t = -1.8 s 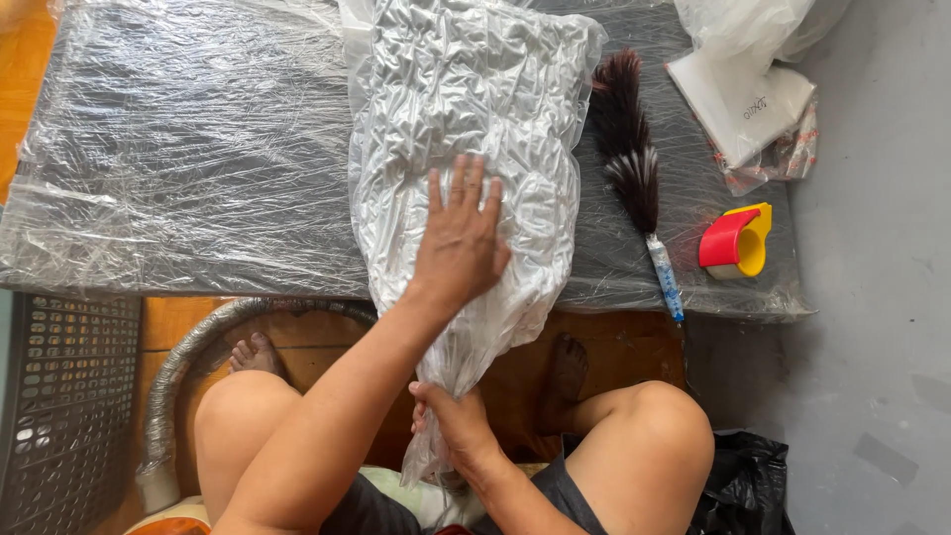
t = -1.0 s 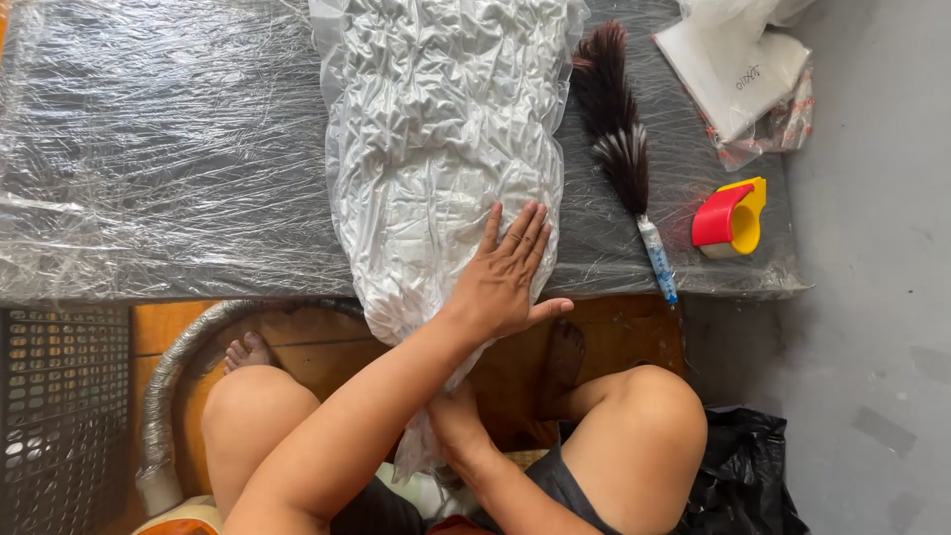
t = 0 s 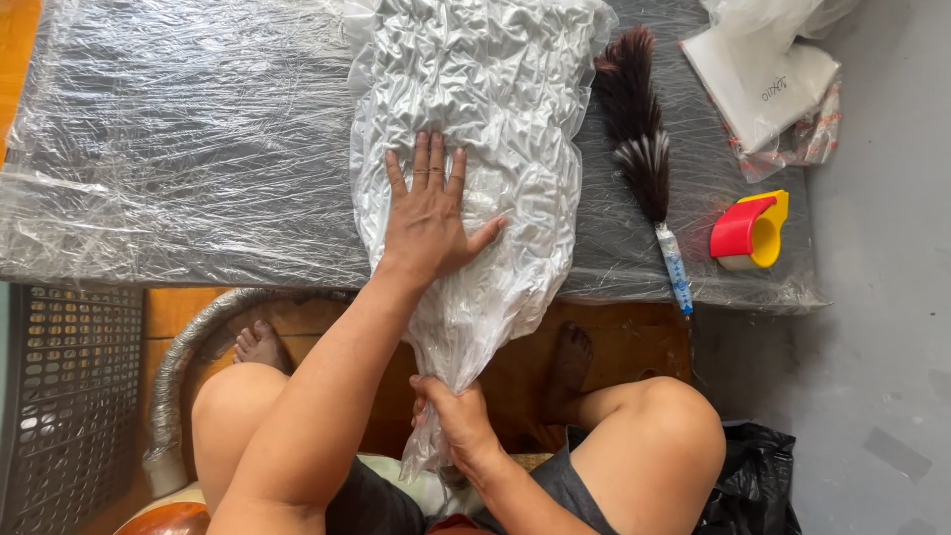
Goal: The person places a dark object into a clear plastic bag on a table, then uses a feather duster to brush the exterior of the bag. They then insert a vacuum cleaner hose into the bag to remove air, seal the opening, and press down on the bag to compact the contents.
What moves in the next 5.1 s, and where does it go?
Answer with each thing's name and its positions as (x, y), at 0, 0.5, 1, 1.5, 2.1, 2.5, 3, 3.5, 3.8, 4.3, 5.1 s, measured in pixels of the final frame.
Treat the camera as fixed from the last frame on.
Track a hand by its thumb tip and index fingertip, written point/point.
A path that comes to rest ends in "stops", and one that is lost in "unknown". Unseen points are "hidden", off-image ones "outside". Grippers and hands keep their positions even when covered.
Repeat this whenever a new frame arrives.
gray vacuum cleaner hose: (245, 297) (246, 297) (245, 295) (244, 296) (245, 296) (244, 297) (243, 298) (248, 301) (242, 315) (247, 321) (251, 310)
left hand: (504, 220)/(456, 149) (503, 219)/(456, 150) (503, 219)/(457, 149) (504, 219)/(456, 150) (503, 219)/(457, 151) (503, 219)/(456, 151) (503, 220)/(456, 151) (501, 220)/(454, 150) (496, 219)/(450, 152) (497, 226)/(451, 161) (578, 277)/(547, 212)

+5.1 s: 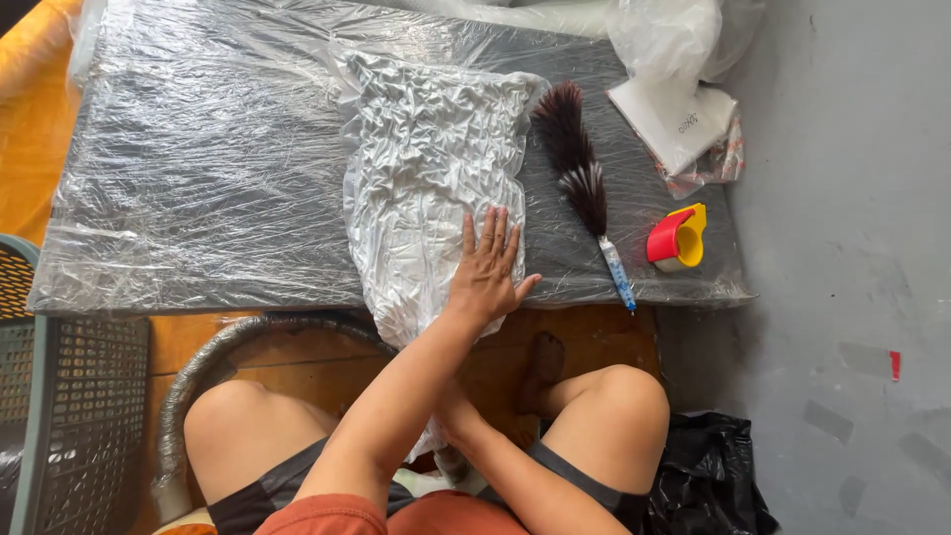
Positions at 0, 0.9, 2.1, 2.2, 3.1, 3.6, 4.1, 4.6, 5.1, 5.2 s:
white pillow in clear plastic bag: (435, 201) (454, 205) (443, 203) (440, 214) (446, 234) (446, 235) (455, 242) (458, 244) (450, 234) (447, 229)
gray vacuum cleaner hose: (267, 322) (243, 318) (335, 323) (336, 321) (243, 319) (247, 318) (262, 326) (259, 313) (259, 313) (249, 320)
left hand: (543, 279)/(514, 229) (447, 110)/(427, 91) (490, 74)/(442, 48) (498, 109)/(464, 63) (449, 161)/(453, 125) (485, 187)/(465, 118) (536, 193)/(484, 139) (515, 210)/(494, 132) (523, 185)/(493, 111) (499, 139)/(477, 109)
right hand: (407, 378)/(410, 386) (418, 387)/(418, 393) (421, 385)/(421, 389) (421, 385)/(420, 389) (425, 385)/(424, 386) (426, 383)/(424, 384) (423, 385)/(422, 393) (427, 381)/(425, 385) stops

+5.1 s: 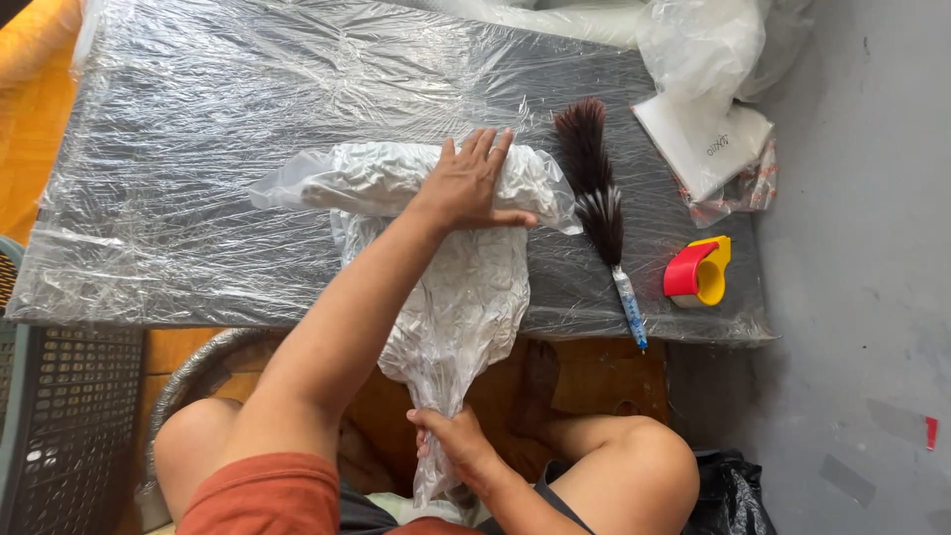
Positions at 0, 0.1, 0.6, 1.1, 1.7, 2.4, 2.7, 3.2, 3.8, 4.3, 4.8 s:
white pillow in clear plastic bag: (449, 260) (445, 256) (447, 248) (457, 242) (457, 239) (459, 241) (456, 237) (458, 239) (458, 227) (445, 219) (439, 220)
left hand: (531, 212)/(503, 126) (507, 163)/(486, 123) (480, 178)/(414, 155) (479, 163)/(419, 141) (479, 161)/(421, 139) (480, 160)/(422, 142) (480, 160)/(425, 137) (481, 186)/(479, 117) (519, 181)/(493, 95) (474, 274)/(446, 218) (395, 392)/(427, 395)
right hand: (418, 414)/(416, 417) (419, 417)/(416, 418) (421, 419)/(421, 420) (430, 427)/(431, 425) (429, 425)/(429, 422) (431, 418)/(434, 423) (429, 415)/(432, 422) (425, 417)/(429, 424) (422, 382)/(424, 391) (408, 396)/(419, 394) (404, 372)/(406, 366)

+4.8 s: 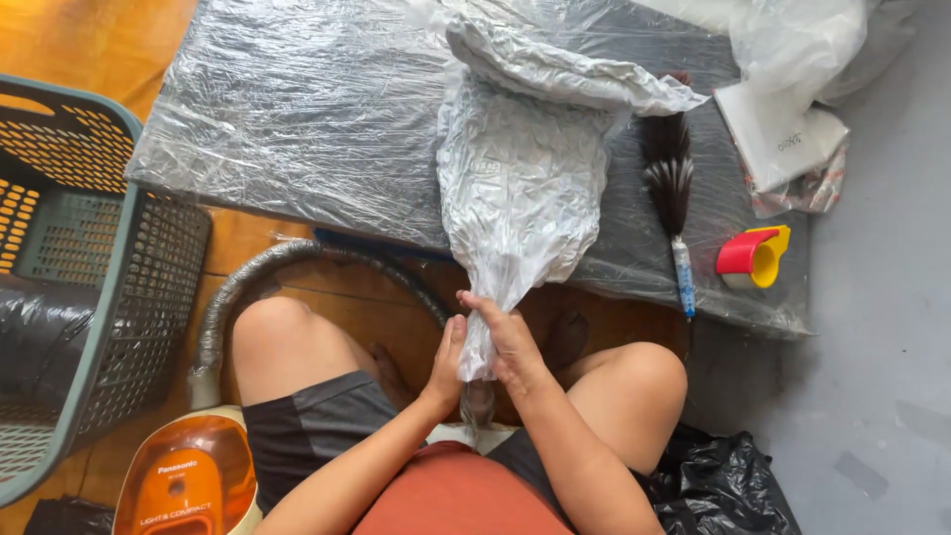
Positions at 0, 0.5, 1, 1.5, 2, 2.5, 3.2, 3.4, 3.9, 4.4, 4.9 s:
white pillow in clear plastic bag: (523, 163) (521, 160) (526, 147) (535, 116) (544, 115) (547, 124) (540, 126) (533, 132) (532, 115) (542, 132) (542, 137)
left hand: (454, 316)/(479, 328) (477, 319)/(481, 333) (421, 332)/(473, 325) (429, 359)/(451, 348) (481, 304)/(473, 326) (541, 280)/(521, 266) (160, 445)/(150, 449) outside outside (170, 377)/(163, 407) (489, 167)/(453, 191)
right hand: (469, 295)/(466, 296) (482, 277)/(472, 289) (489, 242)/(482, 257) (547, 201)/(564, 226) (534, 255)/(541, 244) (539, 260)/(555, 258) (560, 257)/(576, 259) (558, 254)/(575, 254) (543, 260)/(557, 261) (546, 280)/(551, 283) (541, 275)/(555, 282)

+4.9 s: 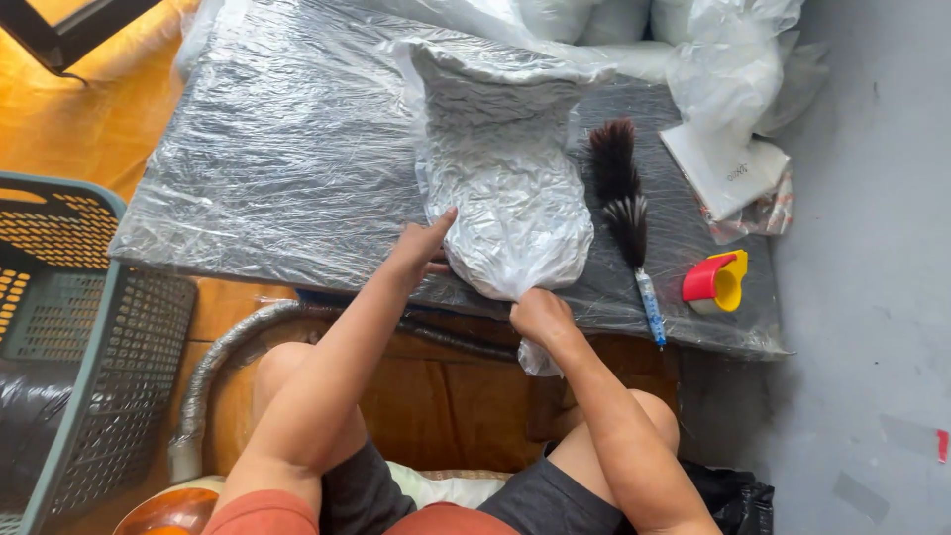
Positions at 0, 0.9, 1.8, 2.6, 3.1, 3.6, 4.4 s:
white pillow in clear plastic bag: (502, 175) (450, 146) (460, 209) (518, 181) (520, 182) (515, 183) (489, 175)
left hand: (454, 207)/(425, 231) (573, 254)/(532, 156) (415, 202)/(392, 221) (563, 306)/(574, 240) (539, 258)/(517, 217) (483, 220)/(447, 226) (527, 309)/(533, 248)
right hand: (515, 305)/(531, 311) (488, 311)/(488, 323) (490, 340)/(494, 344) (493, 333)/(499, 337) (504, 330)/(506, 346) (502, 322)/(509, 341) (470, 336)/(473, 352)

